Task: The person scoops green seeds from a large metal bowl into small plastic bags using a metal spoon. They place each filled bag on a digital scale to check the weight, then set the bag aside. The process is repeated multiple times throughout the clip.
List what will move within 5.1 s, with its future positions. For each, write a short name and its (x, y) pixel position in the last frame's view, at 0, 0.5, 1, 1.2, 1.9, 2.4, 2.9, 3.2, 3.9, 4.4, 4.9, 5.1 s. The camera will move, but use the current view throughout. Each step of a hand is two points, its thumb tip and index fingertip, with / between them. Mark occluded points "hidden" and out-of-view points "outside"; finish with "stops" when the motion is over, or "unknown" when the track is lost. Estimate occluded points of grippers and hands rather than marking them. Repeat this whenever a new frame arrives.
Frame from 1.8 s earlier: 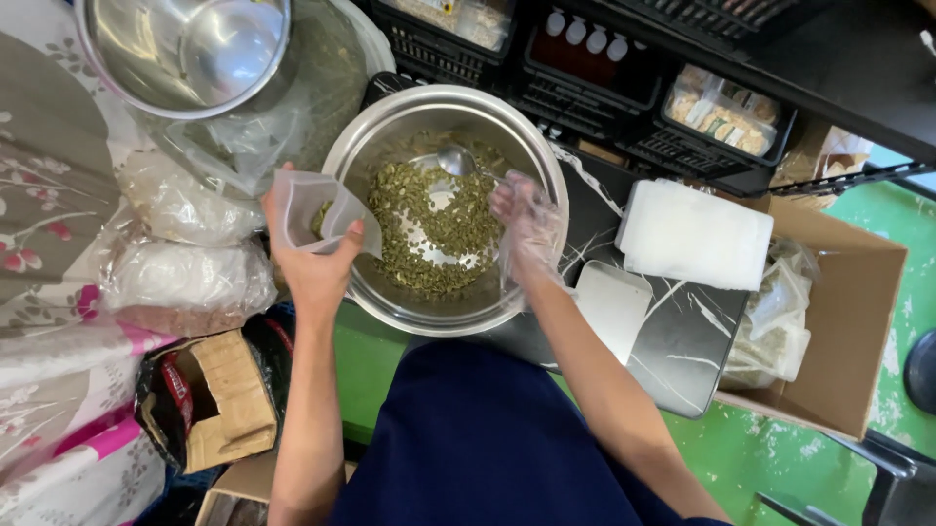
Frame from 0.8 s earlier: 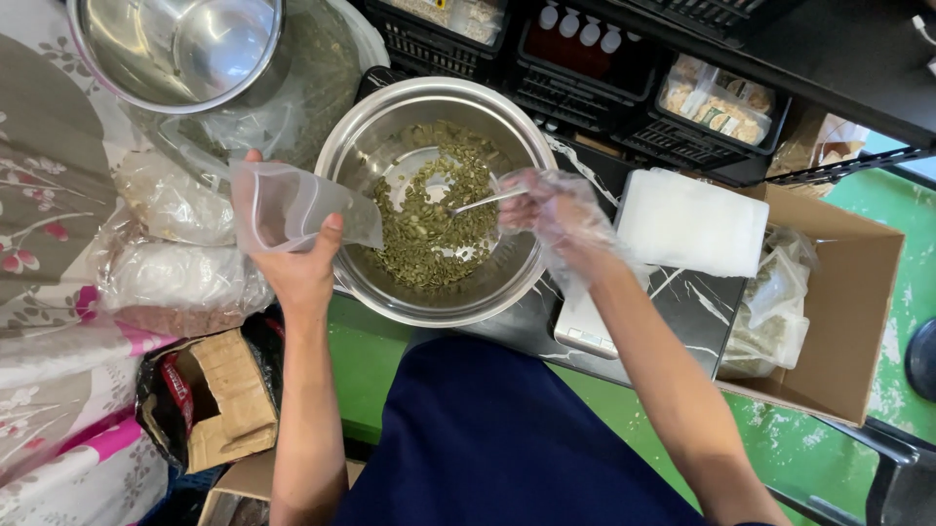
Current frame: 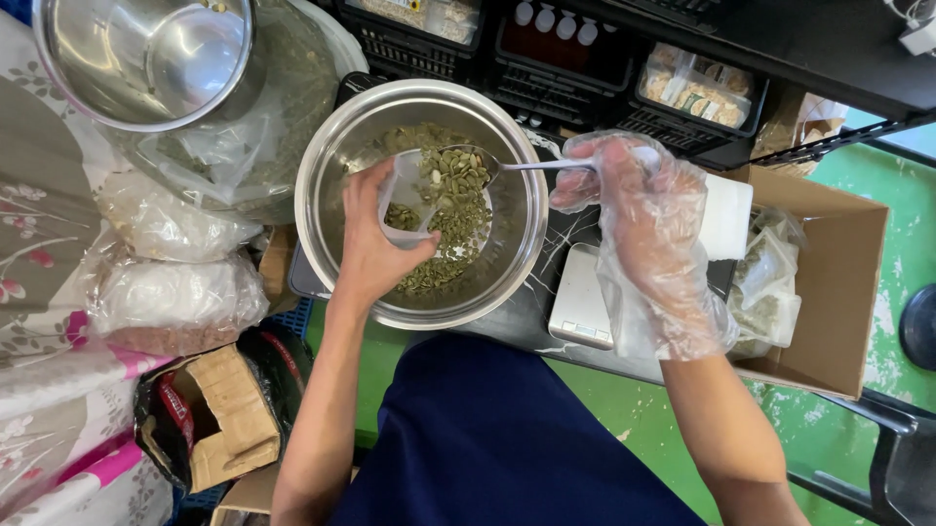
small translucent plastic pouch: (408, 199) (409, 196) (333, 199) (320, 190) (424, 224) (648, 302) (658, 304) stops
metal spoon: (529, 165) (513, 212) (504, 236) (506, 249) (493, 258) stops
stack of empty white plastic pouches: (709, 215) (709, 215) (709, 215) (709, 215) (709, 215) (709, 215) (709, 215) (709, 215) (709, 215) (826, 241) (710, 209) (706, 207)
left hand: (435, 242)/(393, 163) (433, 234)/(395, 160) (368, 223)/(322, 152) (356, 220)/(306, 143) (453, 264)/(430, 167) (646, 339)/(675, 258) (624, 359)/(641, 253) (595, 304)/(616, 217) (595, 331)/(623, 239) (607, 355)/(624, 260) (627, 363)/(625, 259) (626, 370)/(623, 257)
right hand: (600, 135)/(566, 156) (528, 222)/(506, 216) (525, 222)/(521, 223) (521, 259)/(517, 255) (571, 254)/(585, 233) (672, 329)/(688, 298) (673, 331)/(683, 302) (731, 329)/(754, 297) (726, 334)/(752, 304) (688, 267)/(687, 187) (634, 249)/(628, 164) (644, 251)/(642, 160)

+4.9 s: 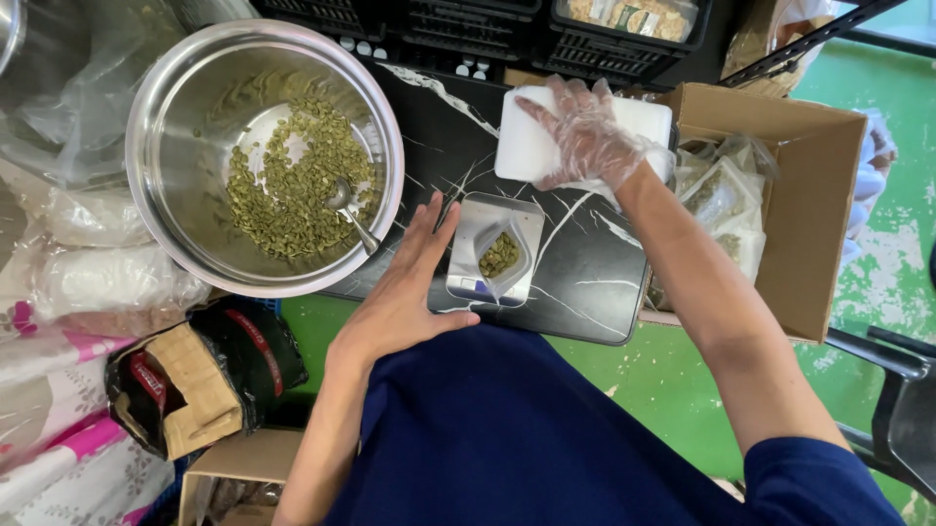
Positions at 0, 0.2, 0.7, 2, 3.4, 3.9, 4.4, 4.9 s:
small translucent plastic pouch: (500, 256) (500, 256) (500, 256) (87, 220) (62, 227) (92, 195) (236, 150) (196, 160)
metal spoon: (352, 218) (352, 218) (352, 218) (339, 219) (330, 180) (282, 134) (204, 131) (354, 140)
left hand: (474, 321)/(457, 205) (480, 329)/(465, 203) (481, 318)/(471, 197) (172, 227)/(55, 148) (119, 231)/(0, 178) (154, 211)/(32, 143) (265, 197)/(202, 121) (236, 194)/(162, 129)
right hand: (532, 195)/(519, 98) (536, 197)/(525, 91) (551, 286)/(609, 195) (339, 229)/(346, 190) (340, 142)/(328, 161) (323, 87)/(309, 111) (226, 98)/(228, 115) (380, 123)/(375, 130)

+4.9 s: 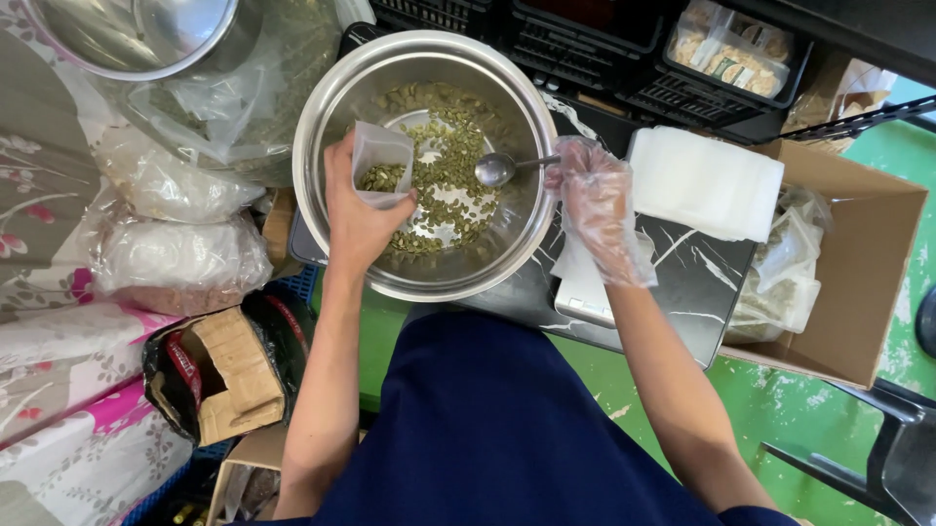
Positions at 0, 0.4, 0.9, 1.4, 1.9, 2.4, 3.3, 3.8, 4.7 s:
small translucent plastic pouch: (382, 165) (443, 187) (660, 289) (659, 290) (659, 290) (659, 290) (639, 279) (369, 247) (311, 222)
metal spoon: (526, 164) (513, 168) (513, 168) (513, 168) (513, 168) (513, 168) (513, 168) (492, 168) (478, 150)
left hand: (409, 201)/(362, 132) (475, 222)/(436, 133) (651, 325)/(693, 249) (613, 303)/(631, 219) (592, 273)/(593, 206) (596, 276)/(607, 212) (658, 303)/(656, 231) (427, 252)/(349, 192) (374, 234)/(288, 175)
right hand: (566, 153)/(555, 158) (585, 154)/(586, 137) (666, 313)/(678, 281) (738, 306)/(766, 272) (754, 298)/(792, 272) (761, 301)/(800, 275) (686, 254)/(707, 223) (520, 163)/(524, 166) (532, 124)/(510, 140)

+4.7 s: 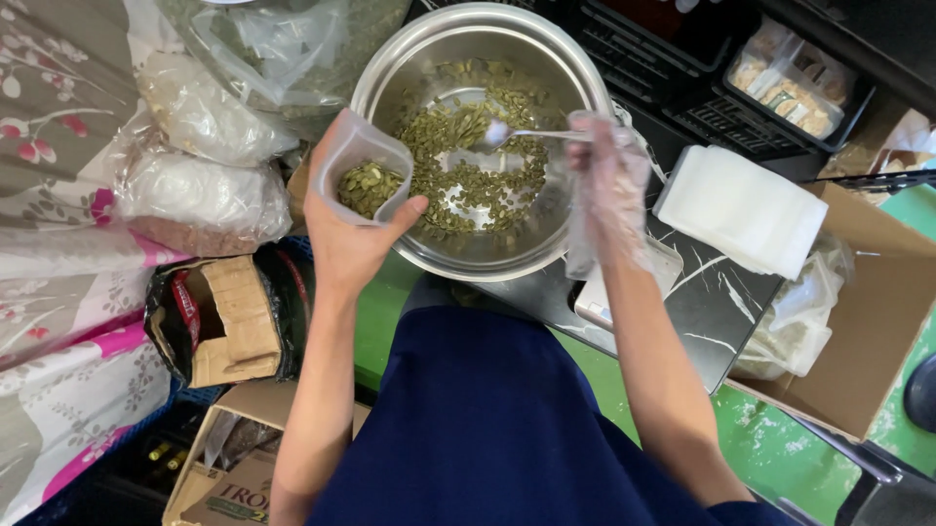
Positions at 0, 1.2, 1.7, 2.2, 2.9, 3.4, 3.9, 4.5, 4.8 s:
small translucent plastic pouch: (366, 175) (465, 148) (683, 270) (684, 307) (693, 307) (693, 307) (659, 290) (477, 225) (388, 205)
metal spoon: (538, 134) (537, 193) (497, 170) (497, 170) (497, 170) (497, 170) (497, 170) (497, 170) (468, 159)
left hand: (423, 200)/(350, 123) (496, 186)/(473, 102) (680, 329)/(711, 214) (667, 370)/(702, 258) (629, 347)/(662, 231) (641, 352)/(671, 236) (649, 315)/(659, 260) (522, 239)/(476, 193) (443, 224)/(383, 181)
right hand: (597, 117)/(571, 131) (559, 209)/(560, 201) (646, 300)/(689, 257) (668, 318)/(696, 294) (718, 337)/(784, 304) (726, 342)/(796, 315) (749, 345)/(820, 319) (538, 198)/(543, 192) (493, 168)/(504, 185)

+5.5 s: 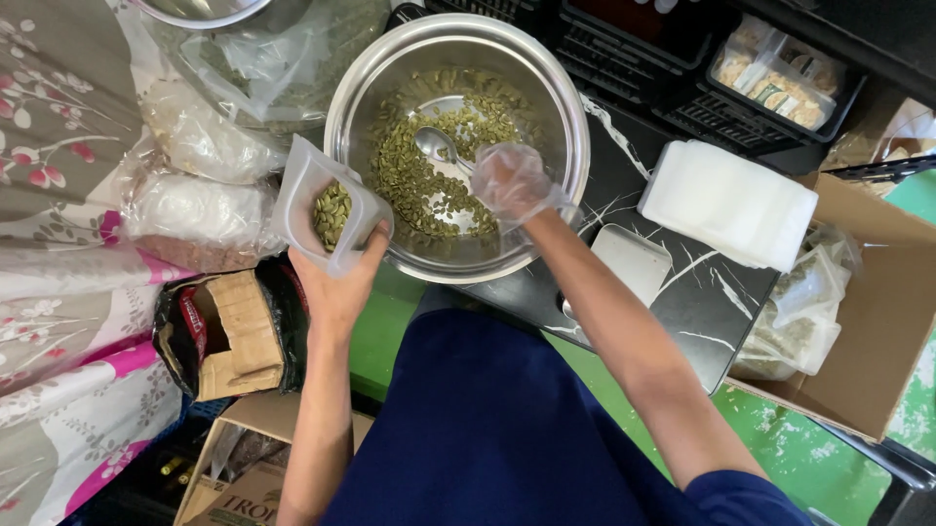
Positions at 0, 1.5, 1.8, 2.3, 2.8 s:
small translucent plastic pouch: (329, 209) (428, 170) (458, 166) (415, 156) (427, 163)
metal spoon: (461, 161) (614, 155) (613, 179) (549, 211) (461, 254)
left hand: (390, 224)/(328, 188) (422, 223)/(405, 162) (444, 220)/(439, 156) (436, 205)/(411, 141) (452, 213)/(420, 145)
right hand: (509, 148)/(522, 157) (739, 143)/(679, 155) (715, 199)/(667, 201) (571, 222)/(558, 222) (461, 290)/(467, 272)

